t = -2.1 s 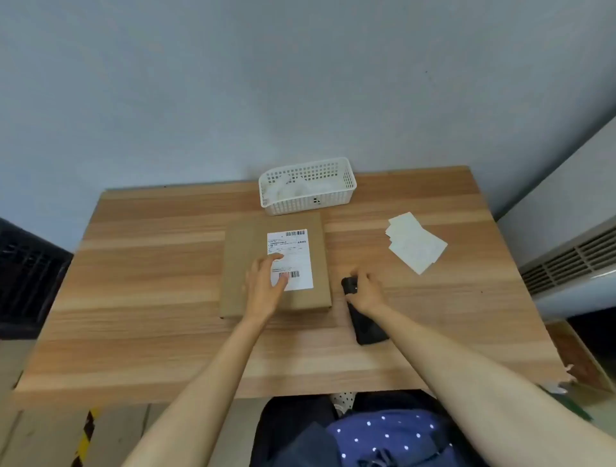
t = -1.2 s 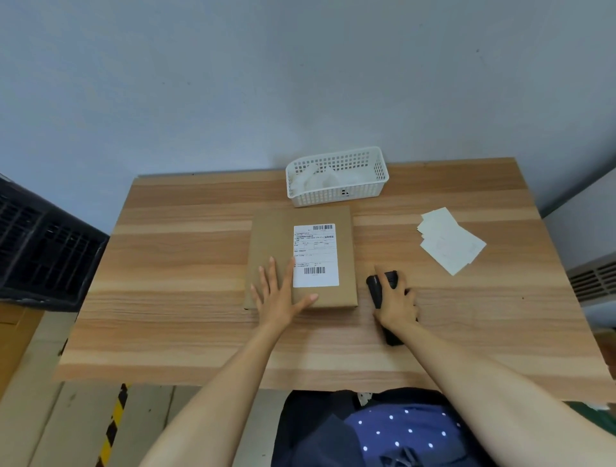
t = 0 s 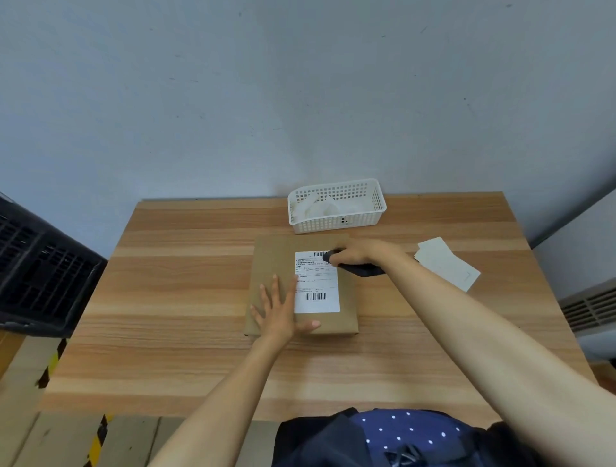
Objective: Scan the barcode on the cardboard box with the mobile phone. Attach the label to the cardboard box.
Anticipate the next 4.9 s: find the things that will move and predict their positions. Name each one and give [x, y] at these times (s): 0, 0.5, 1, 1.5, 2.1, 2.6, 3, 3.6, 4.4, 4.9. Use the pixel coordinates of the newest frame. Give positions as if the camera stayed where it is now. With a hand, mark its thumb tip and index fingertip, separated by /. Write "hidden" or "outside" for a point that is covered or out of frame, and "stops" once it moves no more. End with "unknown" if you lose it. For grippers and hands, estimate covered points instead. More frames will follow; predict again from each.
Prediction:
black mobile phone: [356, 264] [348, 257] [348, 253] [361, 260] [394, 329] [394, 338] stops
white label with red stamp: [453, 272] [453, 272] [453, 272] [453, 272] [453, 272] [453, 272] [453, 272] [449, 261] [409, 262] [355, 250]
left hand: [321, 324]/[294, 276] [321, 323]/[294, 276] [321, 324]/[294, 276] [321, 324]/[294, 276] [320, 314]/[296, 274] [327, 293]/[310, 262] [339, 284]/[323, 256] [345, 276]/[335, 251] [349, 282]/[339, 258] [331, 251]/[330, 252]
right hand: [333, 262]/[337, 266] [326, 263]/[341, 262] [330, 258]/[347, 255] [337, 260]/[349, 266] [371, 320]/[387, 288] [375, 333]/[386, 300] [394, 297]/[402, 282] [438, 302]/[427, 262] [408, 265]/[404, 252] [352, 255]/[356, 247]

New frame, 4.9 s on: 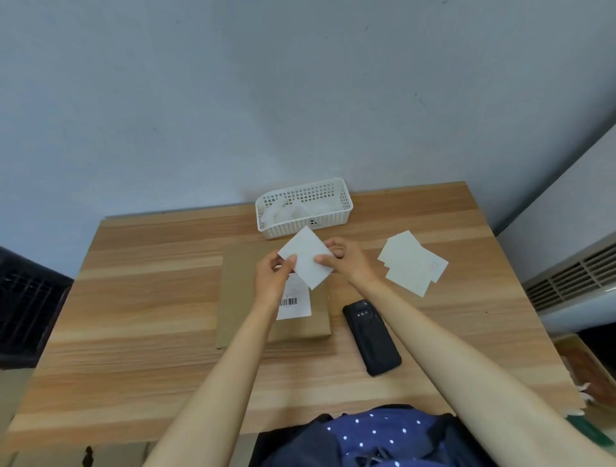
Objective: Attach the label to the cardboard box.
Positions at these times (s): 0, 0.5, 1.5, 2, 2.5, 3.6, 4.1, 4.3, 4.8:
white label with red stamp: [308, 257] [292, 268] [279, 308] [291, 321] [302, 321] [312, 313] [317, 310] [316, 309] [323, 313]
left hand: [295, 256]/[294, 258] [280, 274]/[282, 273] [273, 300]/[274, 285] [299, 283]/[295, 292] [297, 280]/[295, 287] [306, 279]/[302, 283] [308, 278]/[303, 288] [309, 279]/[304, 287] [311, 282]/[307, 292]
right hand: [316, 259]/[321, 250] [325, 265]/[317, 264] [306, 277]/[302, 281] [303, 281]/[302, 288] [307, 283]/[304, 291] [316, 284]/[312, 293] [316, 282]/[314, 289] [318, 283]/[316, 288] [316, 290]/[316, 293]

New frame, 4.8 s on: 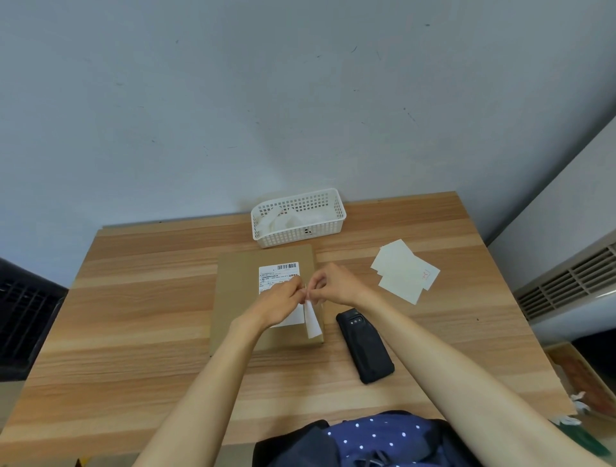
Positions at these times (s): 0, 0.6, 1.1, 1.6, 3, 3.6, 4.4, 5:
white label with red stamp: [312, 317] [317, 317] [315, 315] [312, 296] [285, 308] [289, 307] [295, 285] [300, 276]
left hand: [303, 289]/[300, 299] [303, 293]/[303, 300] [302, 291]/[301, 301] [313, 292]/[305, 291] [293, 282]/[296, 286] [304, 284]/[299, 286] [296, 278]/[294, 284] [287, 268]/[287, 276]
right hand: [308, 297]/[308, 300] [303, 295]/[306, 298] [306, 295]/[310, 295] [308, 285]/[311, 277] [310, 286]/[306, 291] [308, 287]/[309, 293] [308, 282]/[309, 289] [322, 282]/[320, 289]

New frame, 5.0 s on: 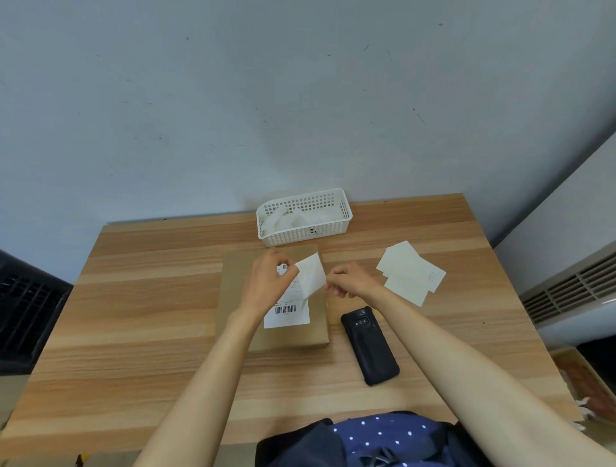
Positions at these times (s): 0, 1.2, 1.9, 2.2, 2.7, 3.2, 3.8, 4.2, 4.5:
white label with red stamp: [307, 276] [304, 268] [291, 261] [293, 253] [289, 249] [286, 242] [288, 253] [277, 263] [262, 264]
translucent label backing paper: [316, 286] [348, 289] [326, 248] [311, 202] [312, 215] stops
left hand: [294, 268]/[293, 276] [285, 256]/[285, 265] [282, 253]/[281, 259] [279, 249]/[282, 257] [277, 242]/[277, 252] [274, 241]/[278, 247] [273, 260]/[277, 263] [254, 272]/[255, 268] [235, 270]/[231, 262]
right hand: [329, 283]/[327, 290] [368, 301]/[368, 305] [340, 242]/[333, 245] [316, 203]/[311, 206] [324, 214]/[315, 209] [313, 219]/[308, 224] [302, 242]/[297, 246] [293, 258]/[294, 252] [284, 258]/[285, 261]

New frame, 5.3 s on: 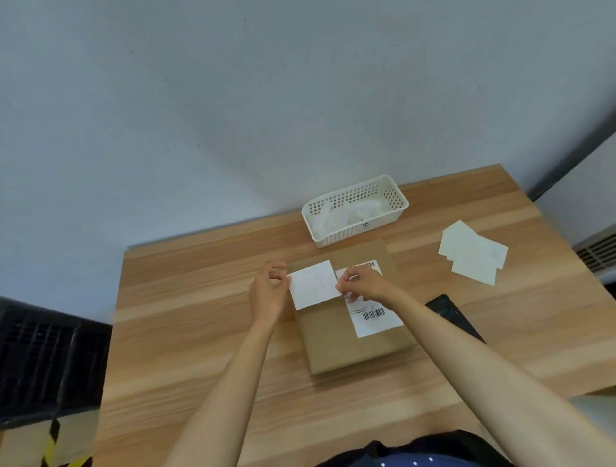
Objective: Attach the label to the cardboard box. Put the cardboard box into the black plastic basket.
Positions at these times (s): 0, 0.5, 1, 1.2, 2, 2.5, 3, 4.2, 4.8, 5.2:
left hand: [288, 280]/[287, 267] [290, 278]/[288, 268] [290, 279]/[289, 269] [290, 277]/[288, 267] [293, 276]/[290, 260] [308, 290]/[298, 265] [300, 295]/[288, 277] [312, 301]/[292, 277] [311, 327]/[308, 316] [308, 330]/[308, 326]
right hand: [338, 287]/[342, 288] [338, 287]/[341, 293] [337, 288]/[340, 294] [336, 287]/[340, 292] [337, 277]/[339, 271] [320, 291]/[323, 263] [325, 296]/[334, 265] [381, 313]/[398, 285] [395, 301]/[414, 293] [402, 298]/[408, 298]

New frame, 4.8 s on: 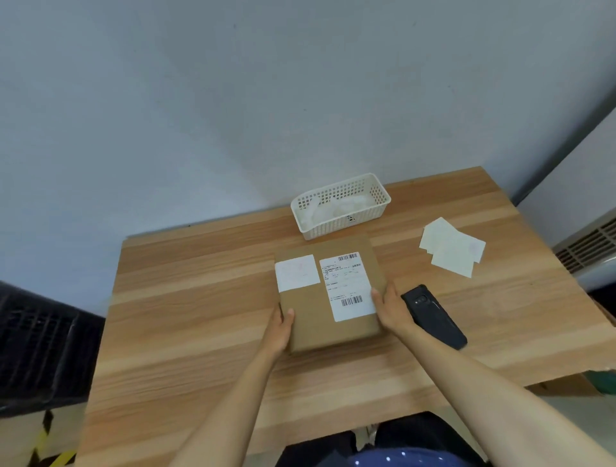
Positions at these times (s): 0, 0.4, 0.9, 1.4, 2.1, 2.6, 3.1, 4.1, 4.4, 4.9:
brown cardboard box: [329, 293] [334, 290] [328, 233] [292, 189] [46, 367] outside hidden hidden hidden hidden
white label with red stamp: [296, 272] [298, 272] [282, 214] [216, 174] outside hidden hidden hidden hidden hidden
left hand: [292, 309]/[291, 300] [289, 311]/[290, 309] [277, 264]/[272, 256] [224, 256]/[207, 243] outside unknown
right hand: [372, 286]/[392, 281] [379, 283]/[386, 286] [384, 221]/[380, 223] [377, 162]/[365, 158] [161, 272]/[158, 259] outside unknown

